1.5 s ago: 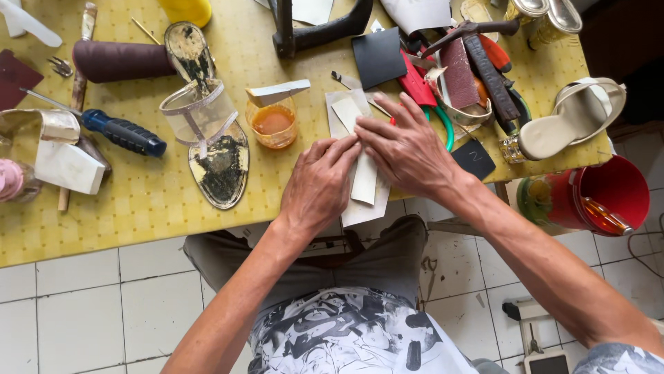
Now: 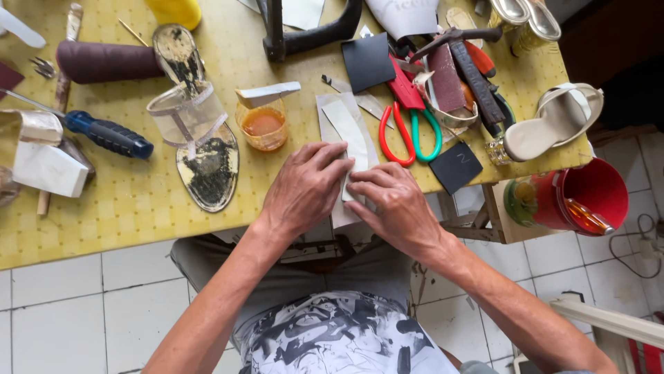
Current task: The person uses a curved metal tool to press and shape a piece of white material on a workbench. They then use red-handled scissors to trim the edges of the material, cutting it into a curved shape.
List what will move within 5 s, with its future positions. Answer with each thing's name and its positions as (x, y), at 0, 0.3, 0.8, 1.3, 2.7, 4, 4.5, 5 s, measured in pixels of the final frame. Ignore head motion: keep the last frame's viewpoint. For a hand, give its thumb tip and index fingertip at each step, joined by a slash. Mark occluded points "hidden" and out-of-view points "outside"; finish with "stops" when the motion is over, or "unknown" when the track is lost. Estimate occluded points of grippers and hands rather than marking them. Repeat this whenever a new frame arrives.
curved white leather strip on backing sheet: (354, 152) (355, 158) (355, 157) (338, 159) (338, 159) (167, 173) (310, 115) (311, 115)
black iron shoe anvil: (301, 31) (301, 31) (301, 31) (301, 31) outside outside stops
left hand: (339, 174)/(352, 165) (342, 174)/(353, 164) (351, 177)/(352, 165) (226, 223)/(215, 213) (342, 240)/(342, 236) (70, 286)/(164, 159) unknown
right hand: (348, 202)/(350, 189) (350, 194)/(352, 190) (350, 232)/(348, 207) (264, 159)/(276, 80) outside (374, 85)/(336, 136) (313, 92)/(332, 37) (306, 88)/(351, 18)

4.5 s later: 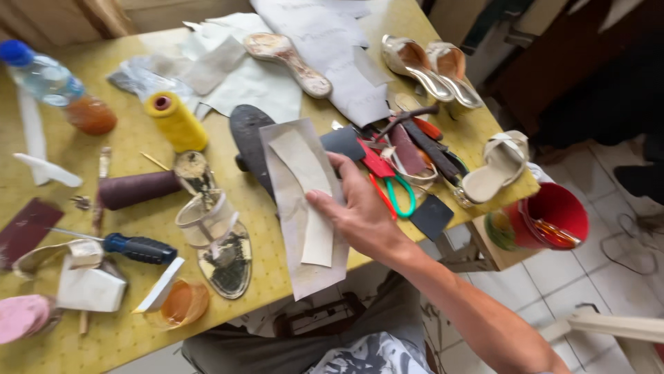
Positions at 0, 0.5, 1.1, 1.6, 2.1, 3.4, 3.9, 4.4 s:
curved white leather strip on backing sheet: (309, 208) (309, 207) (292, 207) (291, 206) (285, 205) (279, 192) (265, 172) (269, 173)
cobbler's hammer: (420, 137) (420, 137) (417, 131) (417, 118) (353, 99) (303, 92) (318, 120) (323, 125)
right hand: (309, 193)/(315, 151) (303, 191)/(326, 135) (426, 133)/(434, 123) (426, 125)/(425, 118) (368, 128)/(354, 103) (322, 112)/(313, 110) (331, 147)/(323, 136) (335, 152)/(327, 140)

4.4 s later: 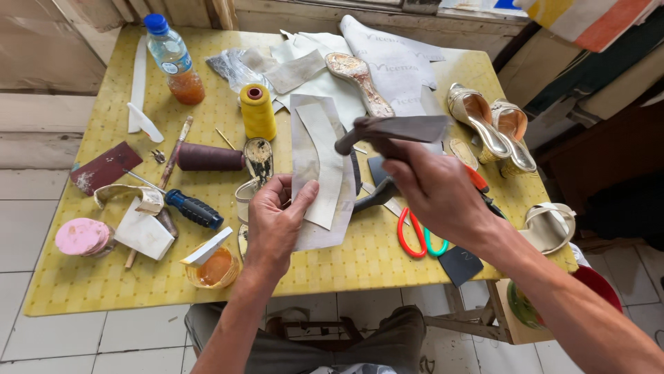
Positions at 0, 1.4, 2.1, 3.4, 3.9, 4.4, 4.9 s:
curved white leather strip on backing sheet: (326, 168) (325, 132) (316, 120) (306, 147) (314, 148) (317, 152) (325, 157)
cobbler's hammer: (386, 139) (395, 146) (405, 149) (396, 133) (374, 139) (375, 131) (376, 133)
left hand: (317, 180)/(312, 183) (321, 115)/(311, 118) (305, 101)/(298, 109) (297, 147)/(289, 136) (291, 156)/(281, 144) (296, 168)/(290, 163) (301, 184)/(304, 194)
right hand: (391, 165)/(386, 153) (394, 170)/(391, 156) (390, 169)/(395, 170) (392, 169)/(387, 153) (379, 170)/(373, 155) (381, 162)/(377, 150) (382, 160)/(377, 146)

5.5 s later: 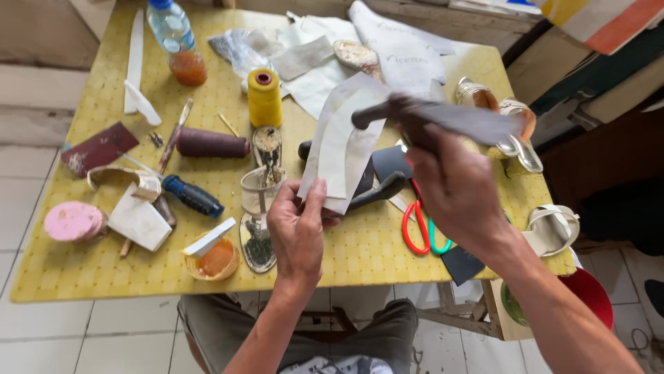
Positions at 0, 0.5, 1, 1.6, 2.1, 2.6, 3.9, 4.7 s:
curved white leather strip on backing sheet: (339, 140) (344, 141) (331, 129) (322, 130) (331, 142) (317, 122) (340, 149) (336, 186)
cobbler's hammer: (420, 123) (398, 141) (404, 174) (434, 152) (391, 125) (408, 138) (452, 131) (405, 107)
left hand: (321, 180)/(324, 194) (329, 169)/(329, 182) (324, 154)/(324, 166) (318, 150)/(314, 159) (328, 170)/(322, 177) (308, 126)/(308, 138) (332, 151)/(330, 163) (327, 193)/(324, 203)
right hand: (408, 157)/(405, 138) (401, 170)/(394, 156) (385, 188)/(393, 175) (416, 177)/(410, 170) (387, 155)/(385, 143) (406, 168)/(404, 161) (438, 167)/(430, 160) (404, 140)/(399, 132)

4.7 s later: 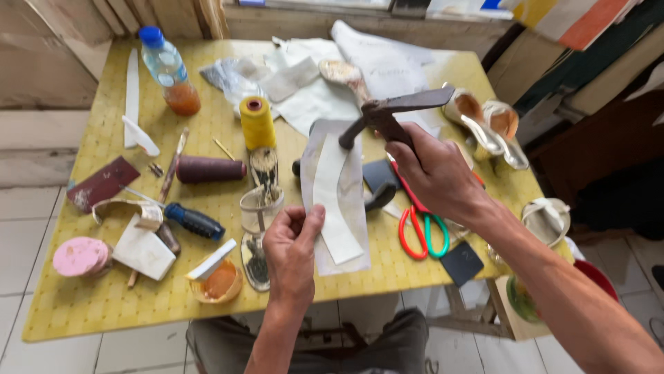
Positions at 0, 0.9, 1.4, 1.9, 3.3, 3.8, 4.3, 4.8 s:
curved white leather strip on backing sheet: (331, 197) (335, 196) (355, 364) (339, 369) (329, 340) (332, 311) (305, 311) (306, 320)
cobbler's hammer: (388, 119) (376, 134) (434, 162) (398, 162) (419, 188) (419, 188) (419, 188) hidden
scissors with red and green handles: (418, 224) (418, 224) (418, 224) (418, 224) (418, 301) (401, 286) (399, 319) (372, 354)
left hand: (323, 204)/(321, 214) (322, 216)/(320, 221) outside outside (304, 347)/(324, 329) (354, 342)/(358, 329) (331, 308)/(323, 293) (337, 312)/(331, 301)
right hand: (390, 150)/(386, 143) (383, 162)/(378, 151) (438, 176)/(437, 156) (404, 178)/(409, 162) (411, 341)/(412, 326) (368, 305)/(380, 294) (383, 349)/(381, 338) outside

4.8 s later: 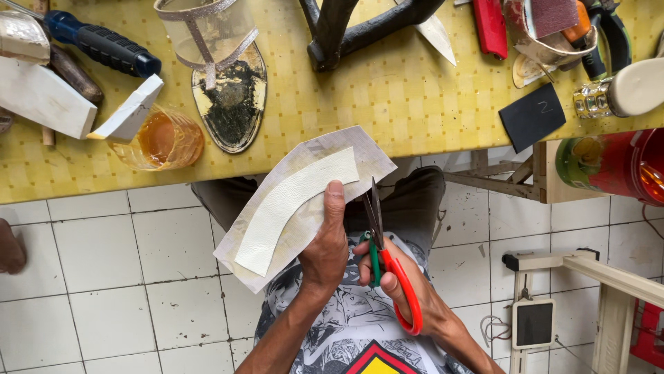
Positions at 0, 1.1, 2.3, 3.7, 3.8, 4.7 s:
curved white leather strip on backing sheet: (296, 197) (298, 202) (298, 202) (302, 207) (303, 207) (311, 211)
scissors with red and green handles: (382, 255) (381, 248) (380, 248) (383, 237) (384, 235) (391, 231)
left hand: (338, 188)/(331, 173) (340, 190)/(349, 186) (341, 189)/(355, 191) (354, 197)/(355, 196) (354, 197)/(355, 194) (364, 198)/(374, 236)
right hand: (390, 275)/(353, 254) (391, 271)/(350, 260) (374, 266)/(362, 263) (373, 250)/(361, 252) (373, 248)/(361, 248) (383, 243)/(369, 247)

